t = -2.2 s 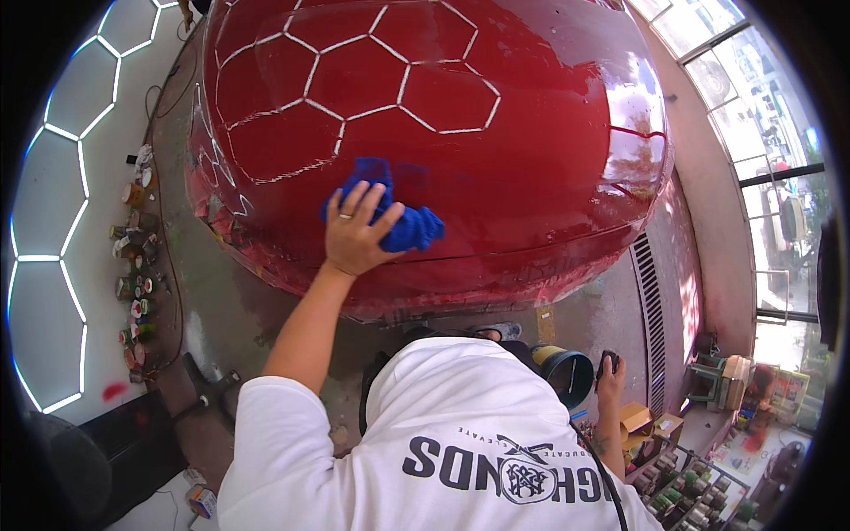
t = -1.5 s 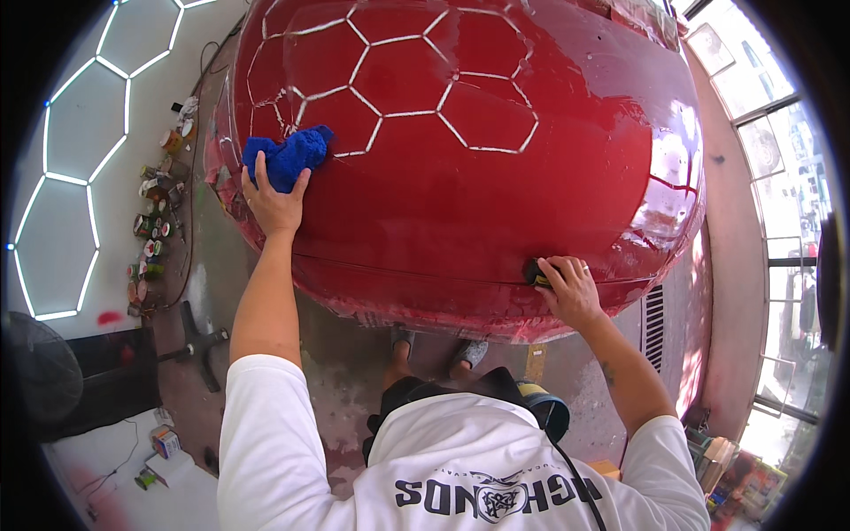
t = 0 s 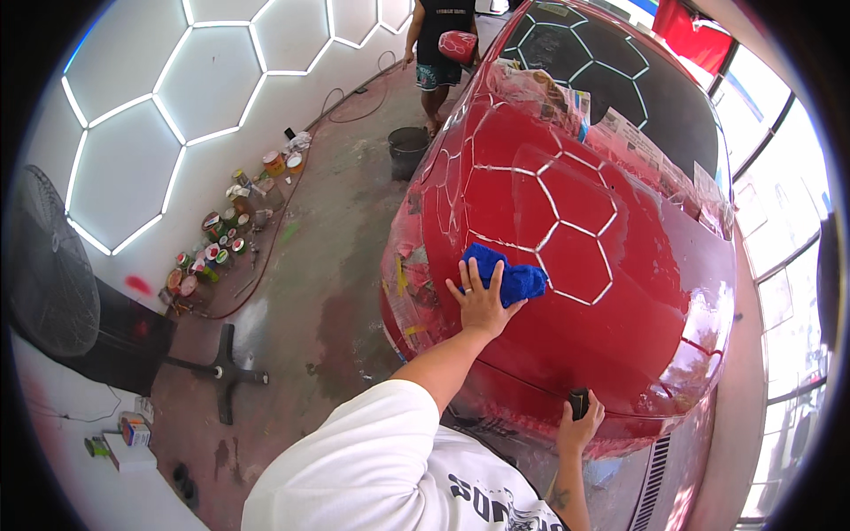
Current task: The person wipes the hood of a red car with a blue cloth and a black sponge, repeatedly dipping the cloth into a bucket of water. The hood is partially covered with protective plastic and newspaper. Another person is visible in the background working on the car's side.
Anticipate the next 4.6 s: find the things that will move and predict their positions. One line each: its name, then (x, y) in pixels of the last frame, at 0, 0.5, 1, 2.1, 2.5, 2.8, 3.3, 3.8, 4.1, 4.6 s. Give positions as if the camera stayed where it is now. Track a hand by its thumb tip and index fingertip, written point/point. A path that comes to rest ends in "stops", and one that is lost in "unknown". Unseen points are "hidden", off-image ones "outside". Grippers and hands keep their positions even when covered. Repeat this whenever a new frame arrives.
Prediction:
blue microfiber cloth: (505, 275) (521, 239) (521, 239) (521, 239) (538, 266) (504, 299) (477, 150) (498, 208) (503, 221) (503, 221)
black sanding sponge block: (579, 404) (549, 504) (547, 463) (482, 510) (479, 519) (477, 527) outside (504, 514) (522, 502) (509, 502)
left hand: (525, 297)/(500, 254) (439, 310)/(434, 311) (386, 398)/(372, 405) (483, 305)/(511, 253) (535, 308)/(559, 278) (492, 317)/(513, 295) (481, 163)/(470, 138) (525, 230)/(523, 189) (464, 179)/(453, 158) (444, 222)/(429, 214)
right hand: (568, 408)/(591, 394) (540, 505)/(559, 497) (539, 462)/(554, 453) (476, 507)/(490, 511) (446, 528)/outside (445, 523)/(458, 528) outside (495, 513)/(511, 515) (516, 499)/(526, 496) (504, 497)/(518, 496)

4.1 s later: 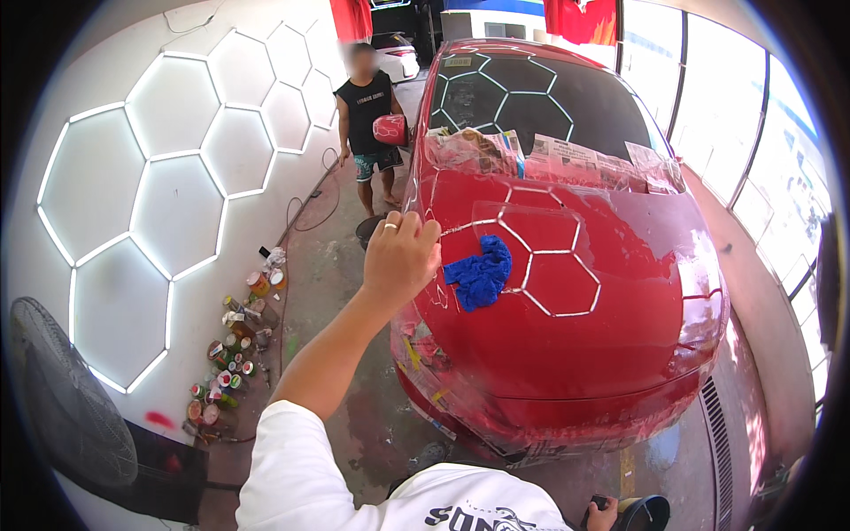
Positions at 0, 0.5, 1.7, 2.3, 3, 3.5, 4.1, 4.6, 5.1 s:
blue microfiber cloth: (479, 273) (479, 273) (448, 196) (475, 217) (581, 207) (664, 316) (499, 296) (526, 366) (474, 270)
black sanding sponge block: (599, 503) (587, 509) outside outside outside outside outside outside outside
left hand: (440, 256)/(425, 242) (436, 295)/(423, 292) (470, 215)/(471, 187) (468, 243)/(494, 206) (601, 221)/(596, 189) (662, 343)/(679, 317) (523, 322)/(511, 278) (519, 403)/(545, 373) (508, 292)/(488, 250)
right hand: (592, 503)/(600, 497) (581, 507)/(594, 501) outside outside (558, 528)/(568, 529) outside outside outside outside

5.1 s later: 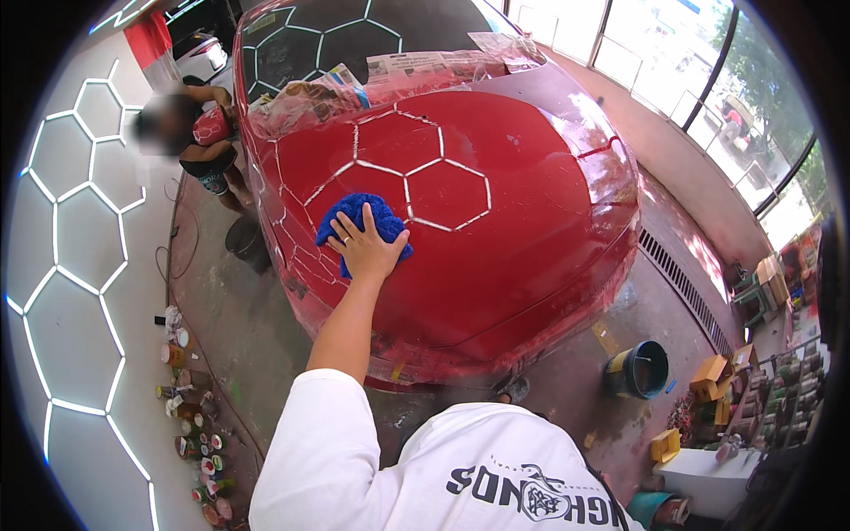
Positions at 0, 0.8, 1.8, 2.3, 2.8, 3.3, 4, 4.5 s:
blue microfiber cloth: (364, 232) (443, 276) (668, 316) (640, 372) (645, 367) (682, 290) (502, 172) (410, 160)
black sanding sponge block: (592, 486) (581, 509) (656, 414) (648, 386) (651, 390) (667, 447) (629, 474) (586, 493)
left hand: (410, 237)/(368, 204) (475, 305)/(454, 255) (654, 329)/(661, 306) (632, 385)/(637, 368) (646, 373)/(636, 368) (688, 299)/(678, 287) (507, 196)/(499, 165) (413, 184)/(399, 152)
right hand: (585, 479)/(595, 475) (570, 510)/(587, 508) (658, 408)/(655, 411) (644, 379)/(649, 385) (654, 383)/(649, 392) (664, 443)/(669, 445) (625, 468)/(629, 464) (577, 484)/(581, 477)

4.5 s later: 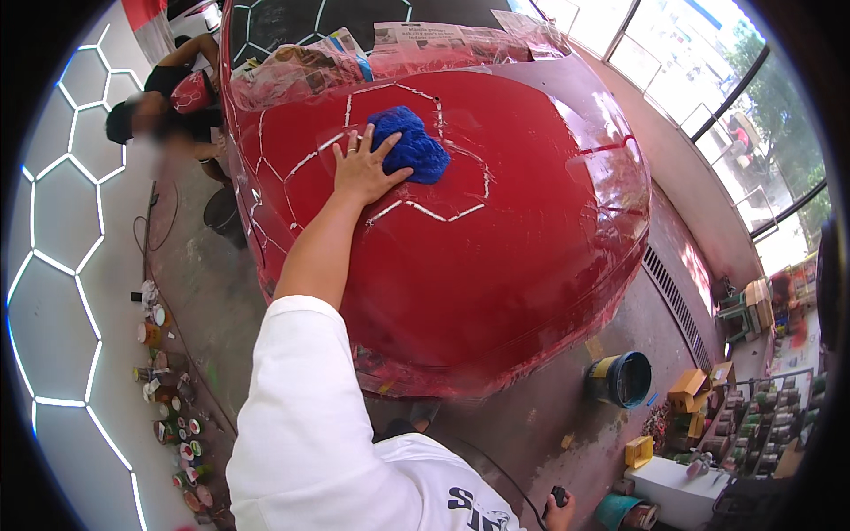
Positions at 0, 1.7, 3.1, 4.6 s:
blue microfiber cloth: (406, 146) (381, 148) stops
black sanding sponge block: (558, 498) (372, 448) (307, 258) (265, 185)
left hand: (407, 174)/(394, 133) (288, 173)/(304, 136) (311, 208)/(319, 208) (256, 165)/(282, 161)
right hand: (550, 489)/(553, 482) (367, 437)/(392, 447) (263, 264)/(280, 230) (251, 200)/(270, 169)

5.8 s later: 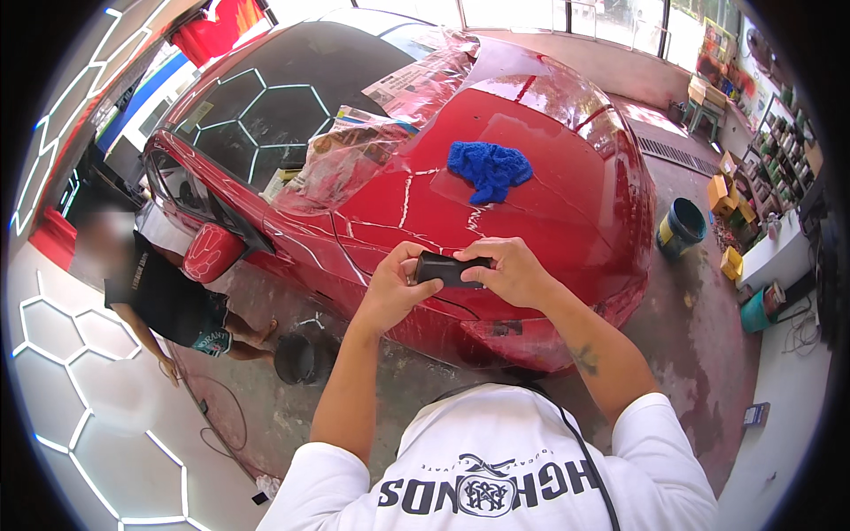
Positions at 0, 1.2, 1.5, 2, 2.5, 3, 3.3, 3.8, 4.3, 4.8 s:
blue microfiber cloth: (489, 169) (489, 169) (489, 169) (506, 155) (553, 138) (442, 158) (446, 149) (457, 138) stops
black sanding sponge block: (452, 271) (442, 303) (488, 286) (644, 339) (633, 241) (532, 182) (533, 233) (537, 152) (537, 213) (560, 123)
left hand: (439, 283)/(436, 248) (446, 304)/(449, 290) (486, 287)/(494, 263) (527, 184)/(517, 146) (555, 155)/(549, 131) (439, 180)/(435, 149) (451, 167)/(446, 138) (460, 158)/(457, 130) stops
right hand: (467, 275)/(459, 255) (453, 320)/(445, 295) (493, 308)/(493, 274) (639, 336)/(652, 328) (628, 249)/(636, 232) (532, 196)/(535, 177) (533, 247)/(537, 222) (538, 161)/(540, 144) (538, 220)/(544, 195) (555, 128)/(560, 119)

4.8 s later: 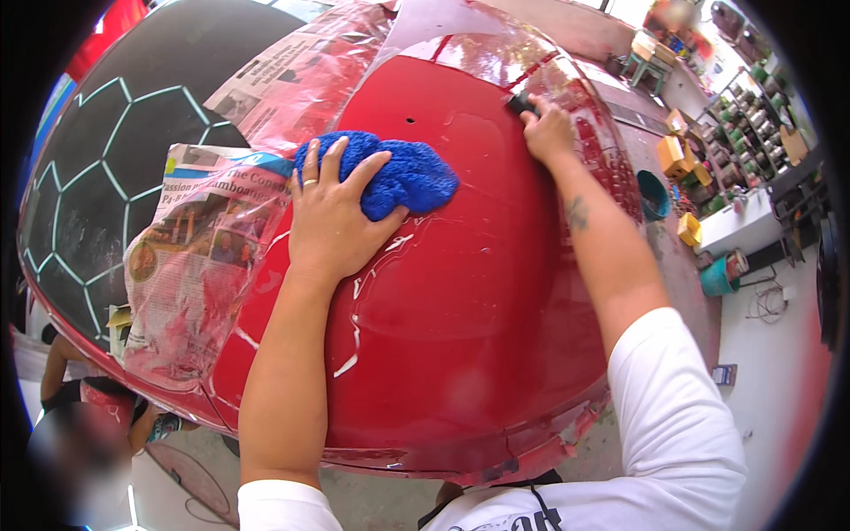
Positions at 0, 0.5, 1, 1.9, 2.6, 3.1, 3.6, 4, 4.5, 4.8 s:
blue microfiber cloth: (379, 174) (370, 167) (378, 173) (363, 174) (375, 172) (383, 167) (376, 167) (380, 165) (385, 169) (358, 176)
black sanding sponge block: (523, 108) (512, 310) (501, 111) (523, 177) (525, 124) (512, 201) (486, 223) (491, 203) (507, 172) (509, 244)
left hand: (386, 209)/(375, 154) (382, 201)/(366, 147) (393, 205)/(380, 150) (382, 202)/(367, 149) (382, 202)/(370, 148) (393, 193)/(378, 140) (392, 193)/(377, 141) (394, 189)/(376, 136) (401, 195)/(385, 142) (387, 201)/(370, 149)
right hand: (517, 116)/(523, 102) (511, 317)/(521, 281) (501, 124)/(507, 107) (526, 191)/(532, 165) (523, 135)/(530, 117) (515, 228)/(517, 197) (494, 252)/(493, 218) (491, 233)/(492, 201) (508, 197)/(512, 167) (513, 258)/(517, 224)

